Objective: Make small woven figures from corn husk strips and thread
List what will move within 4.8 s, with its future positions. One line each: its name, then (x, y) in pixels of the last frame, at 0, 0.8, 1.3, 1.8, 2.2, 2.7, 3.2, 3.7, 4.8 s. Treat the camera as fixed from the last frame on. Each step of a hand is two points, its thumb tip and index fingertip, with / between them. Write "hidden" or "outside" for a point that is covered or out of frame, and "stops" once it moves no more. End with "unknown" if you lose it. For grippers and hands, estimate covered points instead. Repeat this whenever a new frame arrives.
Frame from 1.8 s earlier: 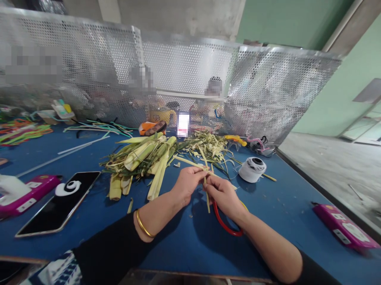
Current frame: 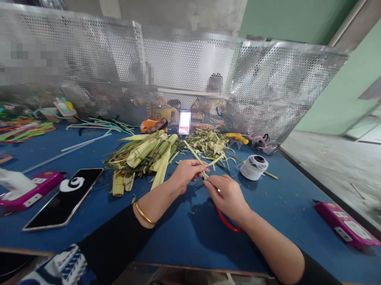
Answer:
woven corn husk strip figure: (204, 173) (211, 180) (215, 188) (213, 175) (211, 173) (210, 175) (209, 169) (213, 185) (208, 170)
left hand: (208, 166)/(209, 166) (217, 176)/(215, 185) (220, 187)/(219, 197) (217, 174)/(219, 179) (214, 176)/(213, 176) (211, 179)/(212, 179) (210, 168)/(211, 172) (221, 185)/(217, 195) (213, 173)/(212, 173)
right hand: (207, 179)/(210, 193) (220, 162)/(222, 176) (210, 174)/(212, 181) (225, 163)/(222, 165) (202, 188)/(198, 189) (200, 192)/(200, 199) (214, 177)/(217, 185) (215, 171)/(215, 174) (206, 183)/(201, 184)

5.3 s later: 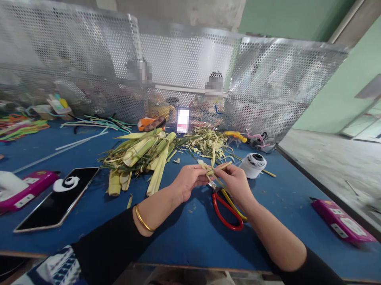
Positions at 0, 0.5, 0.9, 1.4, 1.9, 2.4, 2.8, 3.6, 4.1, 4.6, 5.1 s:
woven corn husk strip figure: (209, 172) (200, 166) (213, 170) (208, 170) (210, 171) (210, 169) (212, 172) (210, 171) (214, 177) (218, 183) (216, 181)
left hand: (212, 172)/(214, 170) (204, 165)/(202, 164) (216, 175)/(216, 175) (213, 171)/(210, 173) (213, 172)/(209, 172) (210, 173)/(210, 173) (211, 175)/(211, 175) (212, 176)/(210, 173) (213, 183)/(213, 190) (218, 186)/(218, 192) (220, 184)/(212, 191)
right hand: (214, 169)/(215, 172) (211, 176)/(202, 171) (218, 167)/(215, 172) (216, 170)/(216, 171) (223, 166)/(220, 168) (215, 172)/(220, 180) (214, 174)/(219, 182) (212, 172)/(215, 175) (214, 173)/(216, 178) (221, 161)/(224, 166) (220, 163)/(220, 166)

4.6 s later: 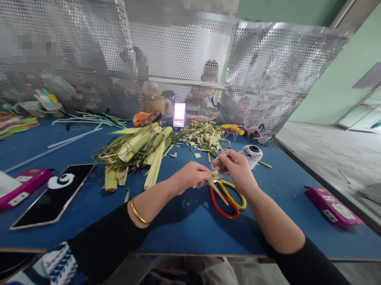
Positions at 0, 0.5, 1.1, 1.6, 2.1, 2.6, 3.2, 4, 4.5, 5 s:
woven corn husk strip figure: (214, 175) (212, 173) (203, 165) (200, 162) (199, 161) (201, 163) (211, 172) (209, 182) (201, 159) (202, 161)
left hand: (214, 178)/(214, 183) (216, 176)/(209, 184) (207, 170)/(205, 173) (208, 160)/(203, 166) (205, 157)/(203, 161) (208, 161)/(204, 164) (216, 172)/(214, 179) (218, 182)/(216, 189) (208, 158)/(207, 162) (208, 161)/(203, 160)
right hand: (217, 154)/(220, 158) (216, 155)/(216, 158) (197, 180)/(196, 184) (199, 181)/(196, 185) (203, 170)/(202, 165) (211, 161)/(213, 171) (211, 160)/(215, 168) (207, 168)/(208, 171) (205, 165)/(209, 174) (203, 173)/(207, 183)

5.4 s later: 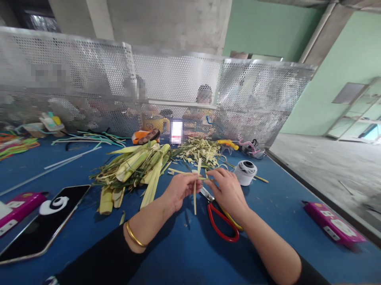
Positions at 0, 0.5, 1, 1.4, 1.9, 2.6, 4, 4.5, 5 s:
woven corn husk strip figure: (197, 177) (199, 179) (204, 186) (206, 190) (200, 181) (197, 173) (199, 180) (207, 183) (205, 182)
left hand: (201, 177)/(201, 178) (201, 179)/(200, 181) (211, 185)/(206, 192) (215, 191)/(207, 197) (205, 178)/(204, 184) (198, 172)/(201, 172) (205, 178)/(205, 182) (212, 185)/(208, 183) (212, 185)/(207, 184)
right hand: (206, 180)/(204, 179) (208, 183)/(210, 193) (206, 178)/(209, 185) (207, 176)/(212, 185) (209, 175)/(210, 189) (221, 165)/(215, 169) (205, 181)/(205, 182) (213, 170)/(210, 176) (209, 173)/(210, 178)

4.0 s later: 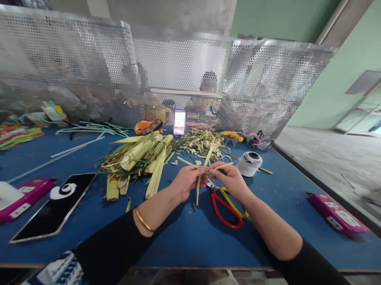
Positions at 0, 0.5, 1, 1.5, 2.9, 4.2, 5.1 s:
woven corn husk strip figure: (203, 170) (211, 173) (209, 172) (219, 166) (215, 178) (211, 186) (207, 172)
left hand: (209, 168)/(208, 172) (216, 175)/(212, 173) (216, 175)/(211, 174) (206, 177)/(210, 166) (218, 176)/(221, 179) (219, 189)/(218, 198) (206, 167)/(213, 174)
right hand: (209, 170)/(209, 172) (218, 160)/(214, 166) (214, 163)/(214, 168) (228, 154)/(224, 162) (218, 163)/(215, 169) (208, 175)/(210, 180) (217, 168)/(219, 178)

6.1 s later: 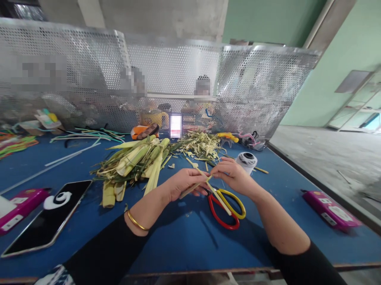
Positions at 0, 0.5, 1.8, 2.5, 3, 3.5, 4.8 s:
woven corn husk strip figure: (207, 180) (211, 195) (202, 172) (205, 173) (196, 169) (204, 176) (200, 173)
left hand: (209, 176)/(210, 178) (217, 191)/(216, 201) (206, 175)/(206, 174) (210, 178)/(209, 176) (201, 170)/(198, 171) (211, 180)/(209, 182) (203, 172)/(201, 175)
right hand: (214, 172)/(211, 177) (209, 171)/(210, 176) (198, 187)/(195, 189) (205, 172)/(209, 178) (205, 174)/(203, 172) (209, 171)/(206, 176) (206, 176)/(207, 183)

